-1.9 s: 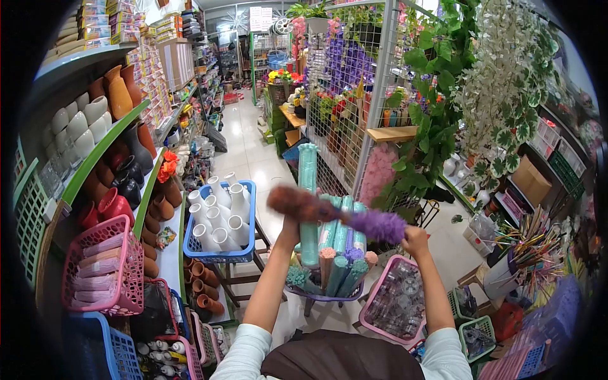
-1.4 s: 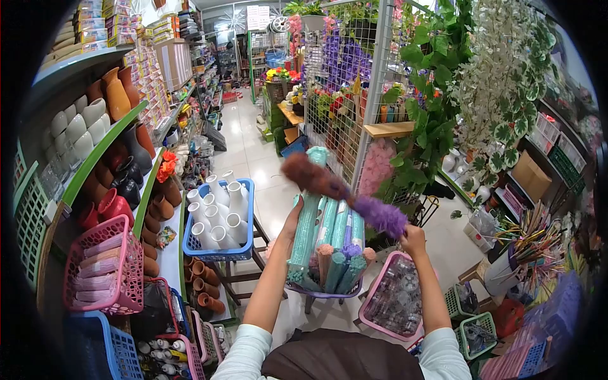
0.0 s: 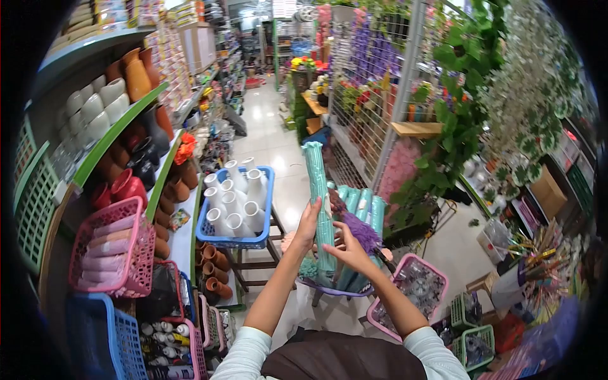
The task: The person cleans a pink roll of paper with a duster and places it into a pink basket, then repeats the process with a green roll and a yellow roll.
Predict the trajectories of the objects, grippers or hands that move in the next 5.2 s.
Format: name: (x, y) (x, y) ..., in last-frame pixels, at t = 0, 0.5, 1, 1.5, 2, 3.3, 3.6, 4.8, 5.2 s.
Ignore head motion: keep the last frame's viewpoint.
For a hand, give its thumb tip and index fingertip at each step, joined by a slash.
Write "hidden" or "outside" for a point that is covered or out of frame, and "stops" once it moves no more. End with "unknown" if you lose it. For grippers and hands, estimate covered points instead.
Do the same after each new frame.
brown and purple duster: (350, 221) (350, 221) (350, 221) (350, 221) (350, 221) (350, 221) (347, 217) (349, 182) (318, 193)
teal wrapped roll: (321, 207) (189, 211) (90, 249) (86, 278) (85, 280) (99, 268) stops
yellow wrapped roll: hidden hidden hidden hidden hidden hidden (309, 251) (304, 217) (314, 219)
left hand: (317, 198)/(327, 199) (187, 217)/(175, 206) (98, 249)/(80, 252) (100, 254)/(93, 267) (94, 258)/(97, 270) (318, 215)/(315, 211) (304, 254)/(303, 241) (267, 185)/(280, 185) (297, 188)/(297, 188)
right hand: (324, 247)/(334, 224) (226, 253)/(223, 229) (103, 257)/(97, 240) (101, 284)/(94, 281) (103, 280)/(96, 276) (341, 225)/(347, 214) (365, 247)/(379, 237) (365, 239)/(369, 226) (331, 242)/(340, 227)

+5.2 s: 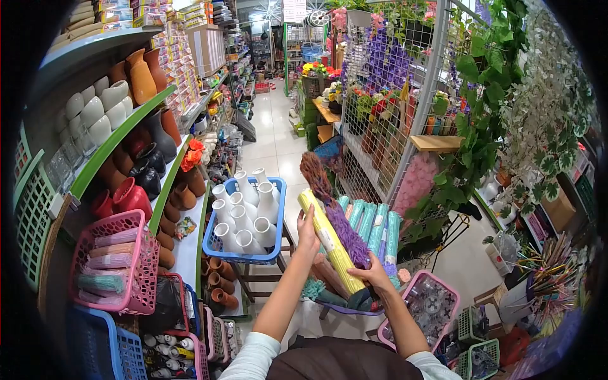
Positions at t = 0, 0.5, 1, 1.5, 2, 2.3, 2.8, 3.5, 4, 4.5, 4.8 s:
brown and purple duster: (334, 211) (350, 192) (358, 193) (363, 192) (361, 194) (344, 243) (341, 249) (351, 214) (355, 215) (355, 224) (346, 243)
yellow wrapped roll: (331, 241) (317, 208) (320, 206) (309, 206) (312, 207) (301, 206) (298, 211) (309, 212) (310, 216) stops
left hand: (313, 207)/(312, 206) (313, 217)/(308, 205) (308, 215)/(321, 208) (295, 203)/(314, 203) (302, 206)/(317, 206) (287, 201)/(308, 204) (289, 203)/(307, 209) (297, 201)/(317, 207) (300, 205)/(316, 210) (305, 208)/(319, 211) (298, 205)/(312, 211)
right hand: (350, 267)/(358, 249) (382, 256)/(381, 242) (402, 237)/(406, 228) (402, 229)/(408, 226) (399, 229)/(405, 224) (395, 250)/(399, 242) (391, 253)/(396, 245) (396, 242)/(401, 238) (396, 244)/(403, 239) (397, 248)/(403, 243) (396, 254)/(401, 250)

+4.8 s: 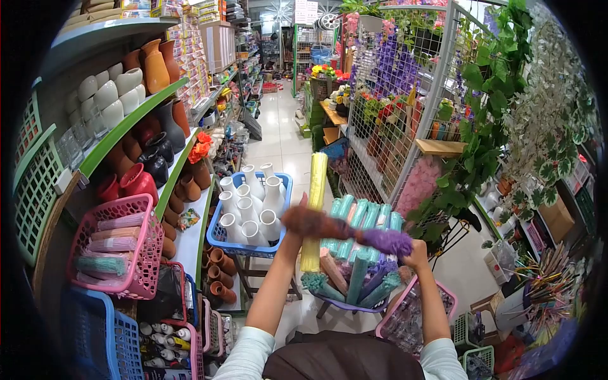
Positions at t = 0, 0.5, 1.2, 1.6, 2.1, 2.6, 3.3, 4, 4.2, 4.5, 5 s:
brown and purple duster: (352, 234) (354, 214) (368, 224) (360, 226) (360, 226) (360, 226) (360, 226) (360, 226) (360, 226) (360, 226) (368, 226)
yellow wrapped roll: (314, 211) (317, 212) (325, 218) (341, 221) (293, 199) (157, 228) (86, 276) (98, 276) stops
left hand: (307, 197)/(320, 203) (309, 199)/(322, 203) (332, 209)/(334, 210) (349, 213)/(350, 213) (289, 188)/(298, 189) (167, 228)/(132, 223) (114, 286)/(99, 284) (179, 251)/(167, 243) (240, 235)/(232, 227) (309, 225)/(305, 218) (338, 224)/(335, 219)
right hand: (398, 250)/(404, 247) (396, 241)/(401, 238) (394, 251)/(396, 246) (391, 237)/(401, 225) (307, 242)/(307, 221) (183, 237)/(182, 228) (99, 277)/(100, 265) (185, 250)/(176, 236) (261, 226)/(256, 213) (354, 227)/(355, 217) (397, 255)/(402, 244)

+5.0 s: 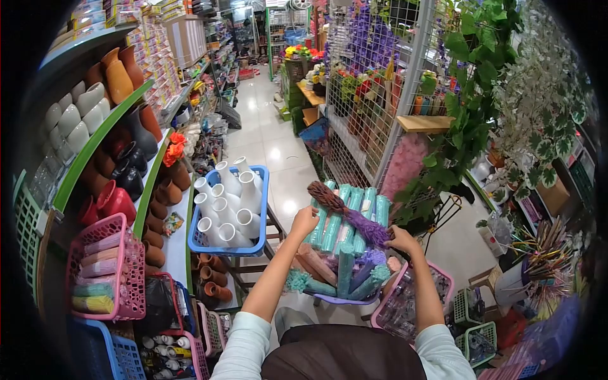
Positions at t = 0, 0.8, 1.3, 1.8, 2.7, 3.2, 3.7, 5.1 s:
brown and purple duster: (351, 215) (373, 188) (378, 170) (361, 196) (361, 183) (347, 205) (332, 234) (366, 166)
teal wrapped roll: (321, 217) (328, 197) (337, 170) (323, 168) (293, 175) (310, 171) (302, 173) (313, 193)
left hand: (318, 217)/(315, 211) (328, 214)/(317, 204) (337, 210)/(322, 178) (315, 199)/(321, 185) (301, 203)/(318, 187) (305, 202)/(305, 185) (289, 191)/(305, 188) (302, 194)/(321, 195)
right hand: (384, 245)/(389, 231) (401, 238)/(408, 227) (419, 219)/(421, 216) (411, 224)/(417, 218) (409, 219)/(414, 211) (403, 229)/(409, 224) (391, 240)/(396, 232) (402, 217)/(407, 214)

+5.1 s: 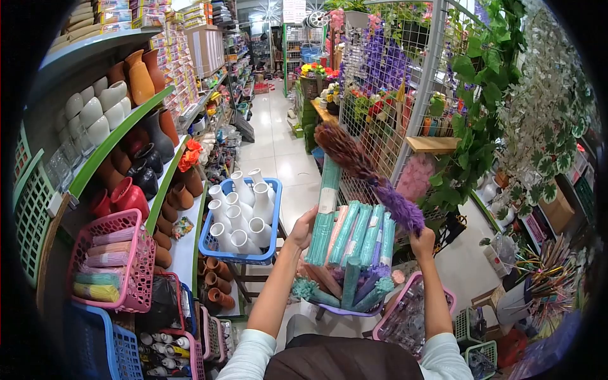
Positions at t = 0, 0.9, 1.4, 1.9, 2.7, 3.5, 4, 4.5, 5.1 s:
brown and purple duster: (375, 182) (360, 247) (383, 191) (365, 219) (188, 298) stops
teal wrapped roll: (326, 204) (326, 205) (337, 219) (345, 230) (330, 211) (137, 250) (95, 257) (92, 266) (92, 266)
left hand: (316, 205)/(333, 207) (316, 206)/(332, 209) (338, 217)/(342, 212) (349, 228)/(349, 222) (333, 211)/(328, 203) (141, 254)/(116, 250) (117, 280)/(104, 273) (115, 289)/(107, 280) (115, 284)/(107, 277)
right hand: (408, 232)/(412, 229) (400, 265)/(405, 258) (401, 242)/(406, 243) (384, 255)/(388, 251) (334, 248)/(340, 222) (163, 266)/(154, 251) (102, 264)/(100, 251) (106, 271)/(101, 261) (105, 272)/(98, 259)

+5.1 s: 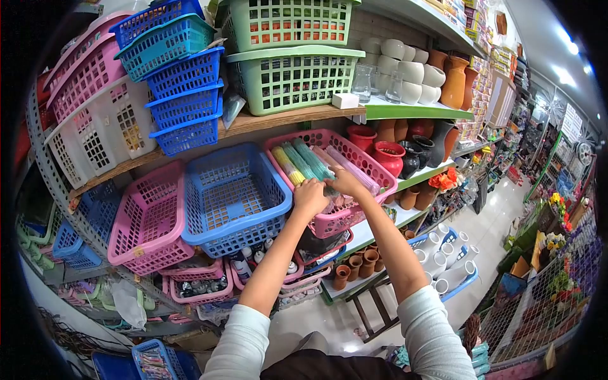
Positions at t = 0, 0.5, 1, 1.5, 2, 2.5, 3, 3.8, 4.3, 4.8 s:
brown and purple duster: (470, 340) (470, 340) (470, 340) (470, 340) (507, 365) (519, 370) hidden outside outside hidden
teal wrapped roll: (313, 161) (326, 170) stops
teal wrapped roll: (509, 368) (509, 368) (509, 368) (509, 368) (482, 361) (479, 355) (536, 337) (529, 332) (523, 337) (512, 333)
left hand: (325, 197)/(324, 186) (358, 220)/(357, 208) (445, 297)/(449, 289) (469, 358)/(472, 354) (449, 364)/(457, 350) (455, 357)/(459, 341) (495, 334)/(499, 329) (483, 316)/(486, 331) (485, 317)/(487, 330) (481, 314)/(484, 328)
right hand: (325, 181)/(328, 167) (365, 216)/(368, 202) (460, 302)/(462, 295) outside/(475, 379) outside outside outside outside outside outside

